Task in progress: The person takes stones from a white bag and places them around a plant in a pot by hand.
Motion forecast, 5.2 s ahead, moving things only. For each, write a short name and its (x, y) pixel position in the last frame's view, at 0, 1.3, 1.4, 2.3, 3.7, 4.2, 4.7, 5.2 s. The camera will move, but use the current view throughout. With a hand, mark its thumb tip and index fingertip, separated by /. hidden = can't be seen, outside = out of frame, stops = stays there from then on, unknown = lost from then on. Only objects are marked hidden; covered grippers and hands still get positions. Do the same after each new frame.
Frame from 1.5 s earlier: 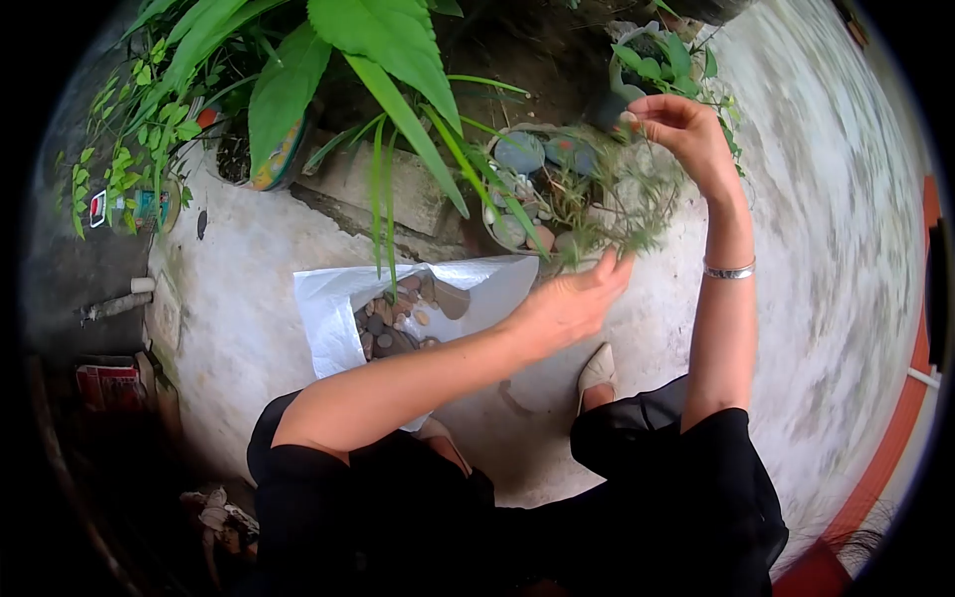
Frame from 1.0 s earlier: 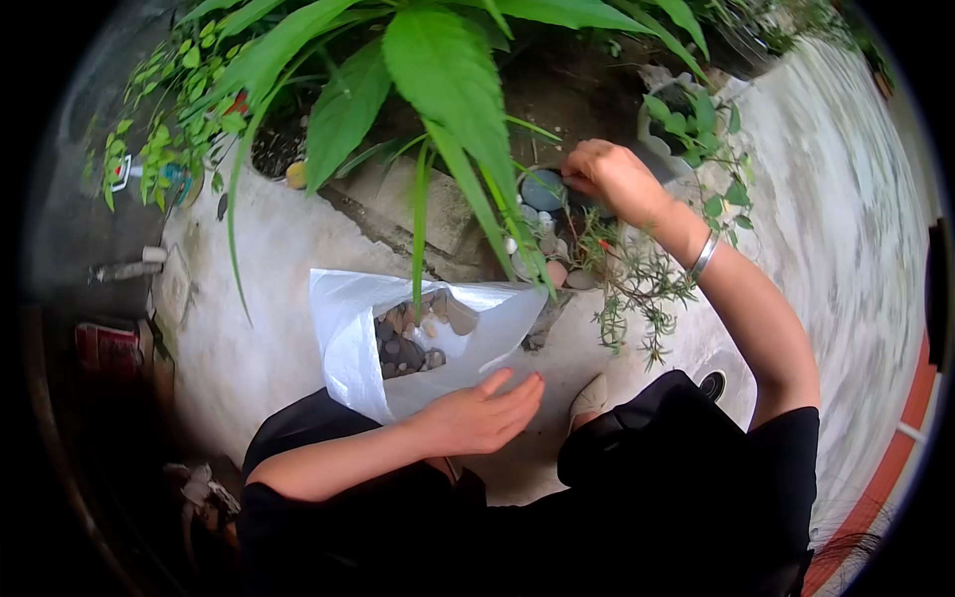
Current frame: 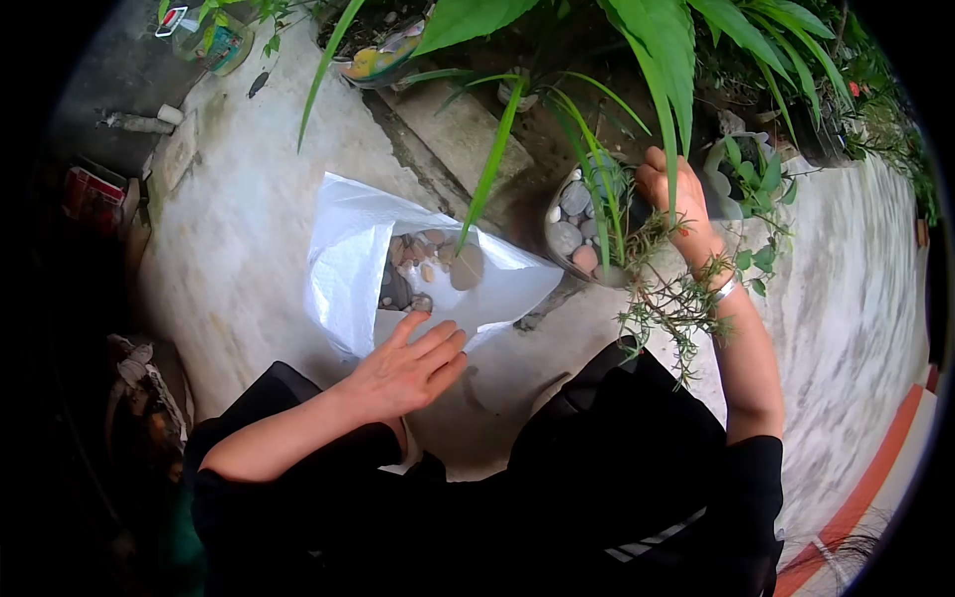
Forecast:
left hand: (438, 376)/(458, 357) (430, 251)/(423, 242) (429, 258)/(420, 248) (536, 293)/(549, 279) (601, 246)/(595, 237) (600, 244)/(595, 232) (603, 239)/(595, 230) (599, 245)/(601, 244)
right hand: (640, 182)/(648, 182) (530, 419)/(526, 414) (531, 418)/(525, 411) (627, 347)/(625, 342) (633, 333)/(650, 317) (648, 308)/(626, 260) (660, 291)/(628, 244) (664, 286)/(632, 244)

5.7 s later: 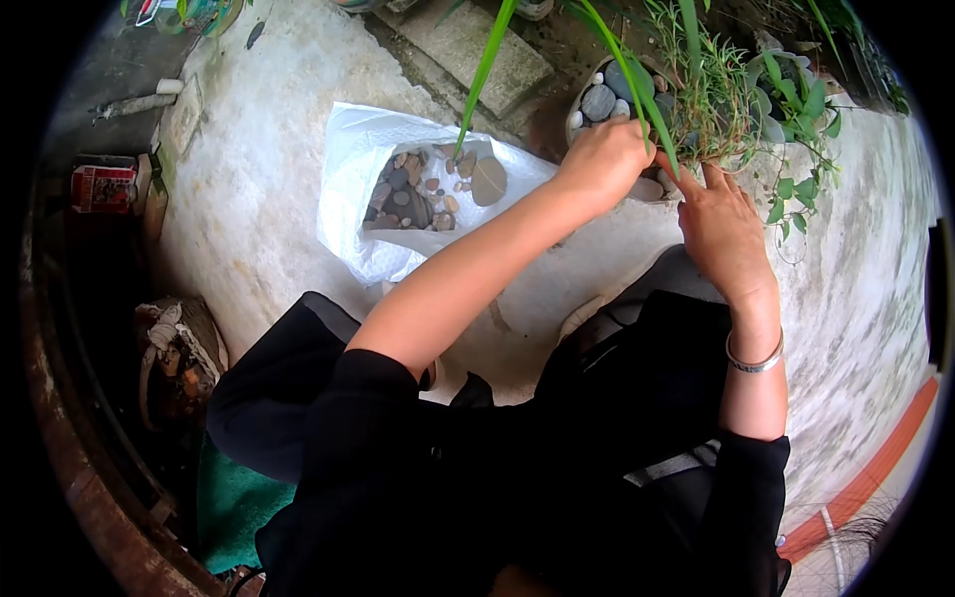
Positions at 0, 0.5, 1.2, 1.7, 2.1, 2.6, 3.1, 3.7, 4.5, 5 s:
cream oval pebble: hidden hidden hidden hidden hidden hidden hidden (626, 130) (640, 139) (648, 144)
left hand: (639, 161)/(641, 162) (637, 163)/(641, 160) (636, 161)/(643, 154) (473, 143)/(474, 143) (438, 197)/(438, 197) (451, 198)/(452, 196) (466, 203)/(464, 199) (634, 135)/(628, 120) (644, 146)/(641, 141) (567, 161)/(572, 149)
right hand: (697, 202)/(668, 157) (697, 202)/(668, 158) (697, 200)/(671, 151) (678, 228)/(662, 174) (635, 264)/(628, 208) (606, 286)/(614, 258) (627, 242)/(628, 198) (682, 200)/(682, 154) (672, 207)/(676, 167) (645, 216)/(646, 166)

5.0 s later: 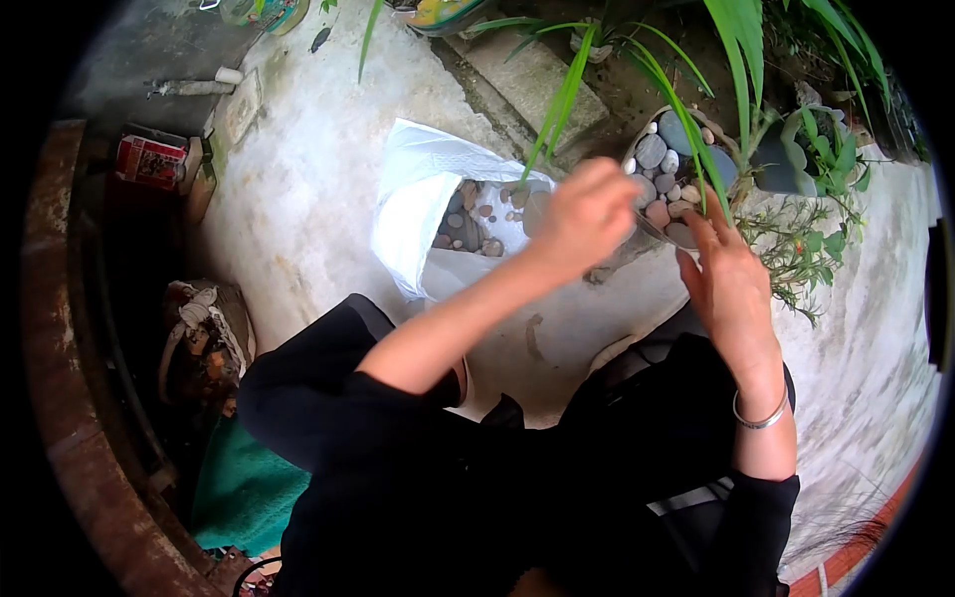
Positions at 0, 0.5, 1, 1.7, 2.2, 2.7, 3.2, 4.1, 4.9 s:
flat pale stone: hidden hidden hidden (669, 247) (740, 329) (822, 256) (753, 204) hidden hidden
left hand: (622, 206)/(627, 196) (515, 183)/(509, 171) (527, 205)/(524, 202) (656, 244)/(661, 229) (714, 318)/(724, 300) (721, 307)/(748, 269) (703, 218)/(724, 210) (702, 213)/(723, 203) (657, 309)/(682, 302)
right hand: (685, 262)/(691, 217) (634, 323)/(621, 295) (646, 314)/(645, 303) (657, 333)/(657, 327) (758, 358)/(766, 331) (830, 265)/(820, 255) (764, 198)/(764, 206) (748, 186)/(744, 183) (738, 206)/(741, 193)

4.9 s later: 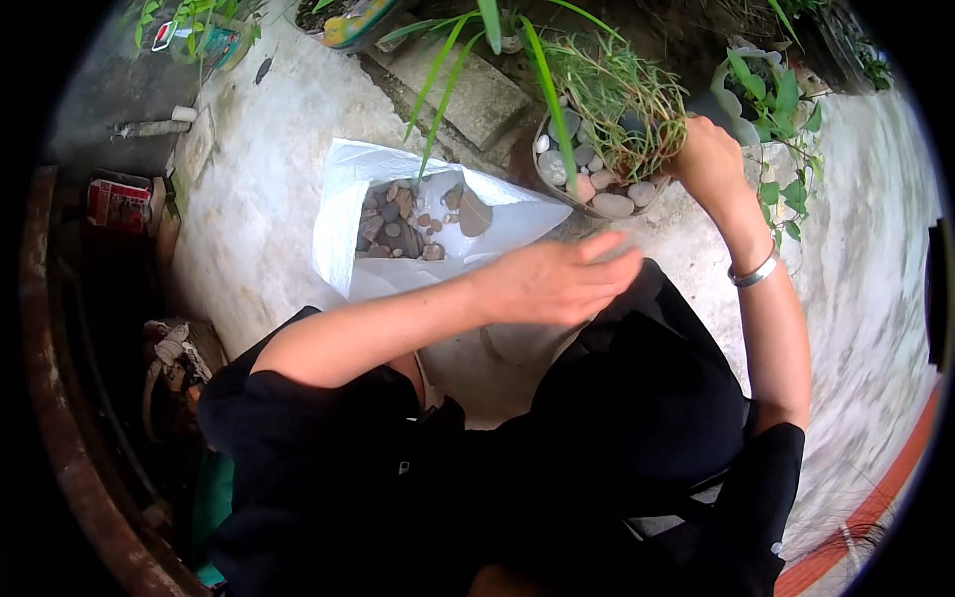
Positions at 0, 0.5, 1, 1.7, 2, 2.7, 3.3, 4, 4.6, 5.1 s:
small white pebble: hidden hidden hidden hidden hidden hidden hidden hidden (548, 134) (569, 140)
left hand: (586, 284)/(614, 272) (607, 218)/(619, 190) (602, 253)/(611, 228) (428, 219)/(428, 214) (463, 202)/(454, 185) (423, 206)/(421, 189) (435, 229)/(436, 219) (436, 215)/(435, 210) (534, 142)/(540, 132) (618, 153)/(609, 153)
right hand: (669, 164)/(671, 150) (670, 165)/(673, 150) (754, 241)/(768, 213) (503, 353)/(500, 347) (497, 350)/(495, 343) (497, 352)/(492, 345) (503, 335)/(496, 328) (511, 303)/(504, 292) (563, 217)/(592, 197) (583, 240)/(603, 230)

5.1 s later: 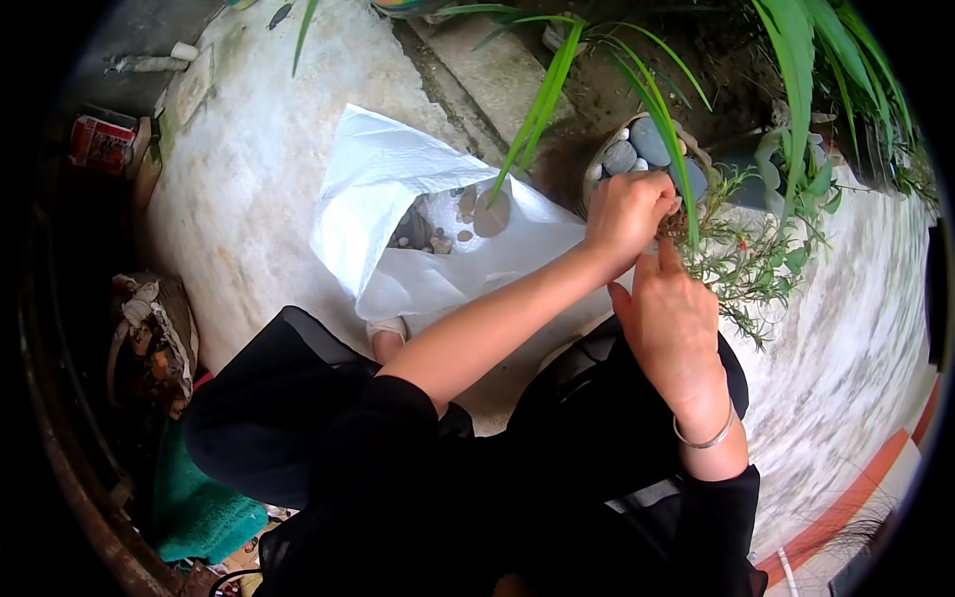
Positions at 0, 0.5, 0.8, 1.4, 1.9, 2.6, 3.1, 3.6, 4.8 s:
small white pebble: (635, 185) (651, 197) (660, 204) hidden hidden hidden hidden hidden hidden
left hand: (672, 207)/(664, 204) (661, 209)/(660, 208) (647, 238)/(657, 222) (445, 220)/(444, 212) (454, 213)/(454, 208) (618, 187)/(621, 181) (619, 187)/(620, 181) (632, 199)/(642, 187) (647, 222)/(681, 212)
right hand: (629, 287)/(649, 282) (624, 296)/(646, 286) (612, 313)/(640, 293) (598, 310)/(622, 289) (586, 315)/(611, 294) (588, 320)/(613, 297) (589, 318)/(613, 294) (593, 312)/(607, 292) (590, 321)/(592, 299)

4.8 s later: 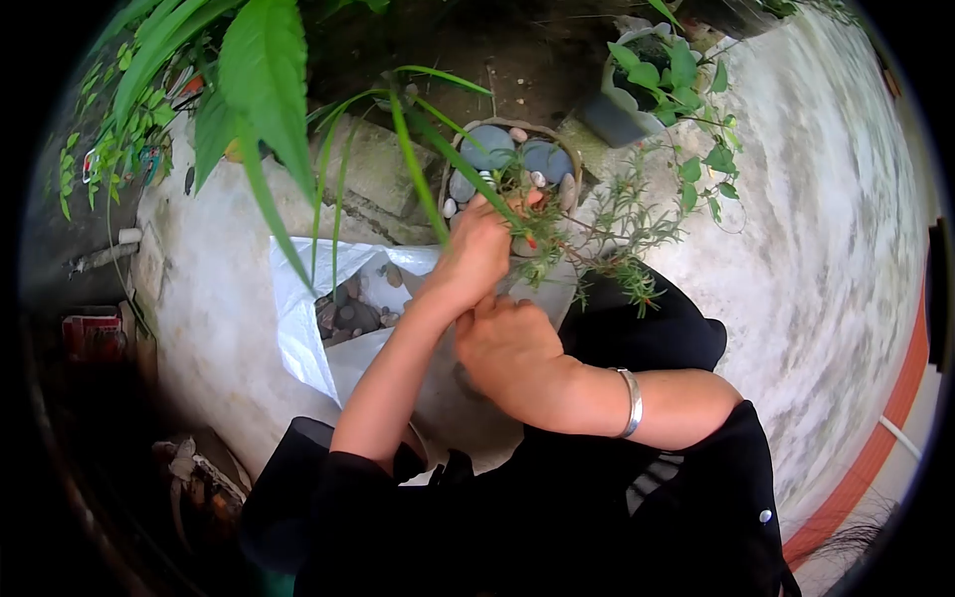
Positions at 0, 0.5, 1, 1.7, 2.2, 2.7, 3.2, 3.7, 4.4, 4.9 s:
small light pebble: hidden hidden hidden hidden hidden (422, 267) (501, 167) (497, 173) hidden hidden
left hand: (503, 229)/(532, 199) (373, 301)/(376, 300) (382, 272)/(380, 259) (382, 279)/(384, 272) (381, 282)/(380, 275) (421, 273)/(418, 255) (494, 172)/(492, 157) (479, 181)/(495, 165) (389, 301)/(389, 297) (401, 297)/(393, 289)
right hand: (488, 344)/(482, 323) (490, 344)/(480, 330) (478, 357)/(470, 341) (478, 345)/(468, 321) (484, 347)/(472, 321) (465, 302)/(453, 266) (434, 351)/(412, 319) (439, 356)/(411, 323) (479, 392)/(475, 380) (471, 391)/(464, 380)

